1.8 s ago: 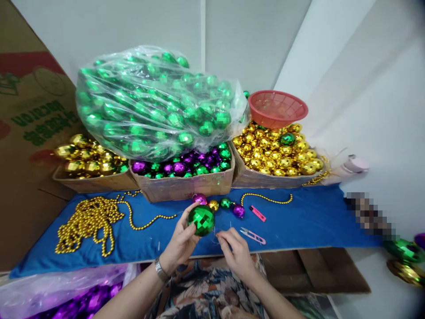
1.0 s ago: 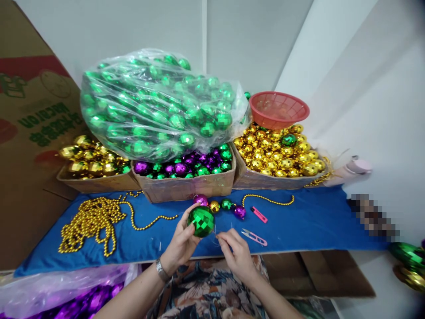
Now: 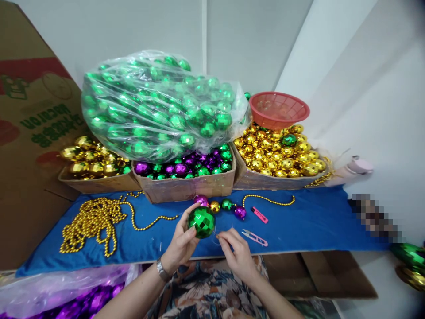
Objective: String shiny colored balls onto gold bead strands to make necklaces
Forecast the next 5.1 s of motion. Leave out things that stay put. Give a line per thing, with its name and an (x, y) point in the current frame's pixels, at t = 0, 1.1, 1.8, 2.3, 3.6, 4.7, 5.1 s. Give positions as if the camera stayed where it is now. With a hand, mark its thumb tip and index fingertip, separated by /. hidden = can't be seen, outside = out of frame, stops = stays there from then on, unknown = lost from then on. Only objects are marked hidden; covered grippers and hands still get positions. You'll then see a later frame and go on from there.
large green faceted ball: (202, 223) (203, 223) (137, 188) (95, 166) (89, 170) stops
large green faceted ball: hidden hidden hidden hidden (193, 164) (208, 205) (208, 206)
long needle with clear thread: (215, 235) (215, 236) (207, 226) (205, 221) (220, 202) (220, 219) (219, 220)
left hand: (196, 228)/(197, 203) (199, 233)/(200, 204) (140, 192)/(128, 177) (106, 166)/(88, 157) (194, 163)/(193, 152) (211, 219)/(207, 191) (210, 219)/(207, 192)
right hand: (222, 239)/(216, 240) (221, 238)/(214, 240) (221, 238)/(214, 236) (218, 232)/(212, 229) (232, 217)/(226, 214) (226, 220)/(221, 223) (226, 222)/(220, 224)

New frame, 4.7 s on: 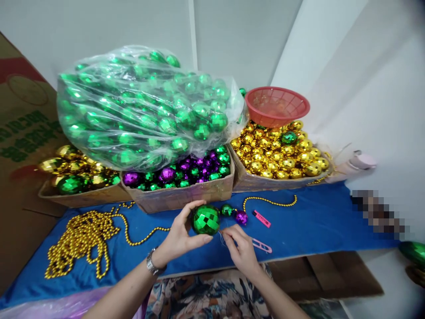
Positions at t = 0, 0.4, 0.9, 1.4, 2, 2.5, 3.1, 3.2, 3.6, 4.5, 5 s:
large green faceted ball: (206, 221) (205, 222) (204, 225) (183, 214) (196, 229) (193, 227) (188, 223) (187, 223) (196, 231) (180, 217) (192, 226)
long needle with clear thread: (220, 232) (219, 234) (218, 236) (225, 222) (213, 213) (216, 217) (212, 229) (212, 230) (212, 234) stops
left hand: (210, 237)/(203, 203) (209, 237)/(203, 204) (208, 241)/(203, 205) (196, 226)/(181, 199) (205, 235)/(192, 210) (203, 235)/(188, 209) (196, 229)/(186, 206) (195, 228)/(185, 206) (202, 243)/(206, 217) (170, 211)/(181, 208) (190, 233)/(189, 211)
right hand: (227, 234)/(221, 237) (227, 236)/(221, 238) (225, 239)/(218, 241) (241, 235)/(234, 232) (234, 233)/(223, 222) (238, 238)/(227, 228) (240, 243)/(228, 235) (242, 242)/(229, 234) (227, 236)/(221, 231) (232, 252)/(224, 248) (224, 247)/(217, 243)

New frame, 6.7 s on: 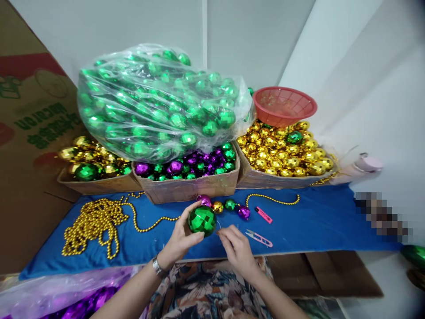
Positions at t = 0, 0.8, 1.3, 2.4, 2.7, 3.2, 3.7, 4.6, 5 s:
large green faceted ball: (202, 222) (202, 222) (201, 221) (199, 222) (199, 221) (200, 221) (201, 220) (186, 210) (198, 222)
long needle with clear thread: (216, 232) (215, 234) (214, 234) (211, 234) (212, 234) (212, 234) (212, 234) (212, 217) (215, 223)
left hand: (202, 233)/(200, 203) (204, 231)/(200, 204) (204, 231)/(199, 203) (200, 229)/(197, 201) (200, 229)/(198, 203) (201, 229)/(197, 202) (199, 228)/(200, 204) (193, 220)/(184, 195) (201, 232)/(205, 206)
right hand: (222, 235)/(216, 237) (221, 238)/(216, 242) (220, 238)/(215, 240) (217, 238)/(212, 242) (219, 238)/(213, 239) (218, 238)/(213, 241) (217, 238)/(212, 241) (237, 226)/(227, 222) (227, 219)/(222, 220)

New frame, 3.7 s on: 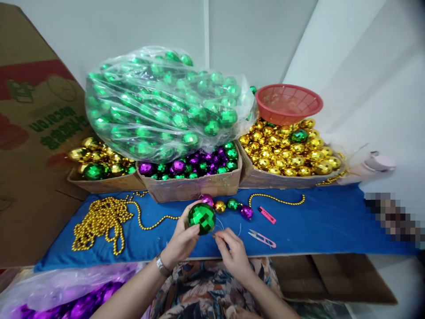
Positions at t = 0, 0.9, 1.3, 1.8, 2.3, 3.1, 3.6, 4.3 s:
large green faceted ball: (202, 219) (187, 209) (200, 220) (198, 217) (188, 205) (201, 215) (204, 222) (203, 222)
long needle with clear thread: (213, 233) (213, 216) (217, 222) (216, 219) (213, 224) (215, 229) (217, 234) (215, 235)
left hand: (200, 226)/(201, 203) (195, 218)/(185, 194) (203, 231)/(207, 205) (201, 224)/(205, 203) (182, 200)/(186, 197) (197, 220)/(197, 204) (201, 229)/(200, 208) (198, 225)/(200, 206)
right hand: (219, 237)/(214, 240) (239, 226)/(229, 222) (228, 219)/(224, 219) (229, 220)/(224, 221) (231, 238)/(224, 236) (223, 237)/(217, 236) (222, 238)/(216, 239) (221, 240)/(215, 239)

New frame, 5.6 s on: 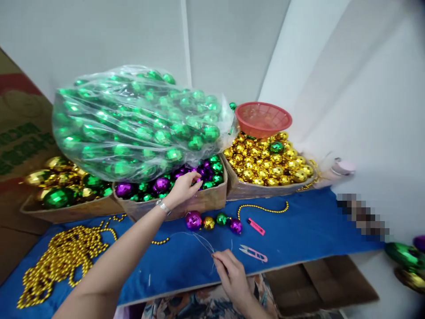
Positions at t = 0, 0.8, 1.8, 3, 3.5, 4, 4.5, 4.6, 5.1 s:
large green faceted ball: hidden hidden hidden (185, 206) (179, 225) (176, 227) (175, 231) (175, 231) (181, 236)
long needle with clear thread: (205, 245) (214, 239) (211, 245) (214, 235) (209, 239) (208, 241) (207, 244) stops
clear plastic bag of green balls: (141, 124) (159, 121) (163, 121) (145, 127) stops
left hand: (202, 183)/(203, 179) (187, 143)/(175, 119) (189, 148)/(188, 121) (175, 204)/(184, 194) (171, 225)/(178, 216) (171, 232)/(178, 210) (171, 237)/(178, 210) (171, 237)/(178, 210) (181, 247)/(184, 214)
right hand: (219, 260)/(211, 257) (229, 253)/(222, 251) (225, 258)/(218, 257) (233, 254)/(223, 247) (233, 257)/(223, 249) (236, 258)/(224, 250) (237, 258)/(225, 252) (236, 258)/(225, 252) (232, 260)/(220, 254)

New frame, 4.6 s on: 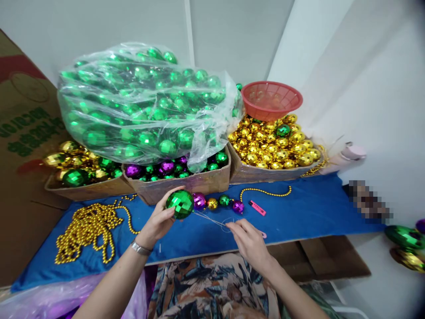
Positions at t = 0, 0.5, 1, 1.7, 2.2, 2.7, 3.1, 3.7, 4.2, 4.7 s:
large green faceted ball: (180, 205) (186, 209) (200, 220) (199, 221) (198, 222) (200, 222) (185, 209) (183, 211) (188, 212) (193, 219)
long needle with clear thread: (210, 218) (211, 220) (217, 228) (215, 229) (213, 232) (213, 231) (209, 218) stops
left hand: (177, 209)/(183, 188) (186, 217)/(188, 191) (203, 236)/(201, 203) (201, 235)/(199, 204) (200, 234)/(200, 204) (202, 233)/(198, 201) (195, 217)/(181, 193) (192, 217)/(182, 196) (187, 218)/(192, 199) (201, 229)/(199, 204)
right hand: (237, 231)/(226, 225) (233, 231)/(222, 227) (225, 233)/(217, 230) (222, 234)/(215, 234) (217, 235)/(212, 237) (219, 234)/(213, 235) (231, 231)/(221, 225) (235, 227)/(223, 221) (229, 224)/(218, 221) (216, 219)/(214, 222)

